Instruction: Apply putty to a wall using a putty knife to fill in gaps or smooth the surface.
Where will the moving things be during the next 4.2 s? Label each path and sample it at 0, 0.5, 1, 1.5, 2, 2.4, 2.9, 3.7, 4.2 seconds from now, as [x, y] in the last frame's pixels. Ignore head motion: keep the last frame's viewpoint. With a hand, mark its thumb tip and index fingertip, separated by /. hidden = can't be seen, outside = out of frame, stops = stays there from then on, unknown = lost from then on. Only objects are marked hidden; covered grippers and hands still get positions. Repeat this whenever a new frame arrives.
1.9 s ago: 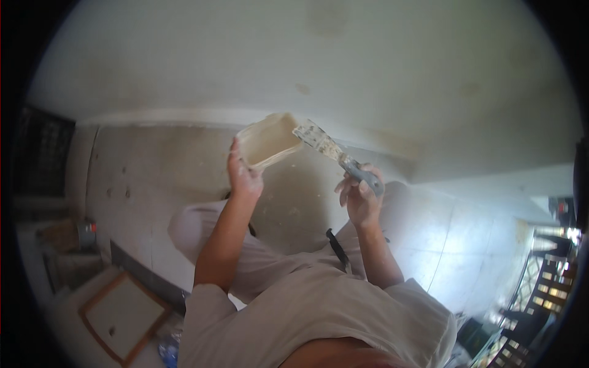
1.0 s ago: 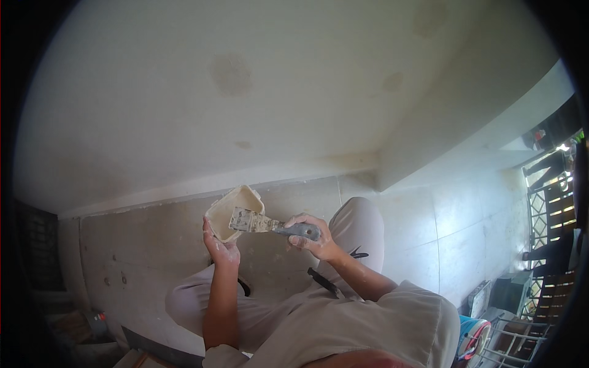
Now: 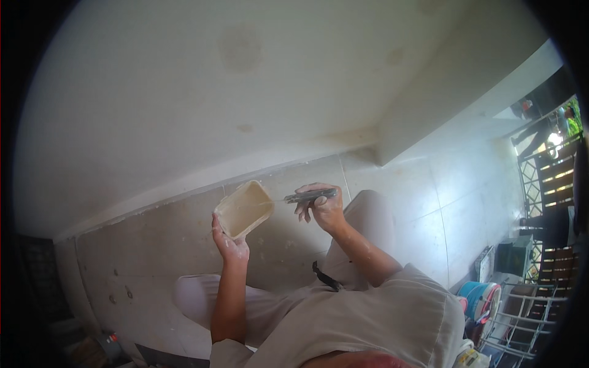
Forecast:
cream plastic putty tub: [244, 209] [255, 203] [261, 204] [260, 209] [257, 204] [261, 205] [272, 201] [248, 194] [246, 194]
gray-handled putty knife: [299, 197] [286, 224] [288, 231] [284, 227] [288, 226] [292, 228] [281, 236] [278, 226] [281, 226]
small dark piece of sandpaper: hidden [233, 189] [239, 188] [233, 196] [230, 194] [234, 194] [245, 186] [221, 185] [218, 181]
left hand: [211, 216]/[221, 204] [230, 191]/[243, 189] [238, 190]/[251, 190] [233, 198]/[246, 194] [232, 193]/[245, 194] [235, 195]/[247, 192] [246, 188]/[259, 191] [225, 188]/[237, 188] [223, 188]/[232, 185]
right hand: [317, 198]/[296, 191] [310, 228]/[299, 224] [306, 233]/[297, 233] [303, 228]/[298, 224] [314, 229]/[302, 226] [314, 238]/[305, 230] [285, 258]/[293, 246] [291, 238]/[295, 228] [297, 243]/[297, 239]

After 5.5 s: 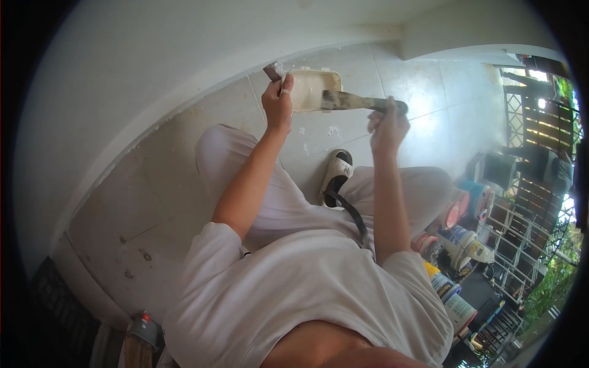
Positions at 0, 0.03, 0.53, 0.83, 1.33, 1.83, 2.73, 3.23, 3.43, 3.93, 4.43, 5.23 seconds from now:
cream plastic putty tub: [312, 89] [311, 90] [319, 90] [320, 88] [323, 89] [317, 83] [314, 83] [294, 92] [304, 80] [291, 55] [289, 52] [291, 48]
gray-handled putty knife: [363, 102] [366, 103] [366, 103] [375, 95] [356, 103] [358, 102] [351, 96] [353, 86] [376, 81] [360, 71] [360, 76] [370, 46]
small dark piece of sandpaper: [273, 71] [273, 71] [278, 67] [278, 66] [280, 68] [274, 68] [268, 79] [250, 97] [259, 82] [238, 48] [236, 44] [239, 48]
left hand: [287, 77]/[293, 83] [288, 76]/[292, 82] [298, 77]/[300, 79] [298, 75]/[300, 77] [300, 76]/[302, 77] [287, 72]/[296, 75] [286, 80]/[291, 80] [259, 98]/[259, 90] [265, 81]/[267, 71] [248, 46]/[254, 43] stops
right hand: [392, 98]/[384, 106] [396, 99]/[389, 106] [390, 94]/[388, 100] [399, 85]/[395, 87] [378, 93]/[375, 100] [390, 96]/[388, 95] [375, 90]/[373, 92] [381, 78]/[376, 79] [403, 84]/[398, 77] [378, 91]/[365, 76] [382, 88]/[377, 75] [384, 65]/[382, 59]

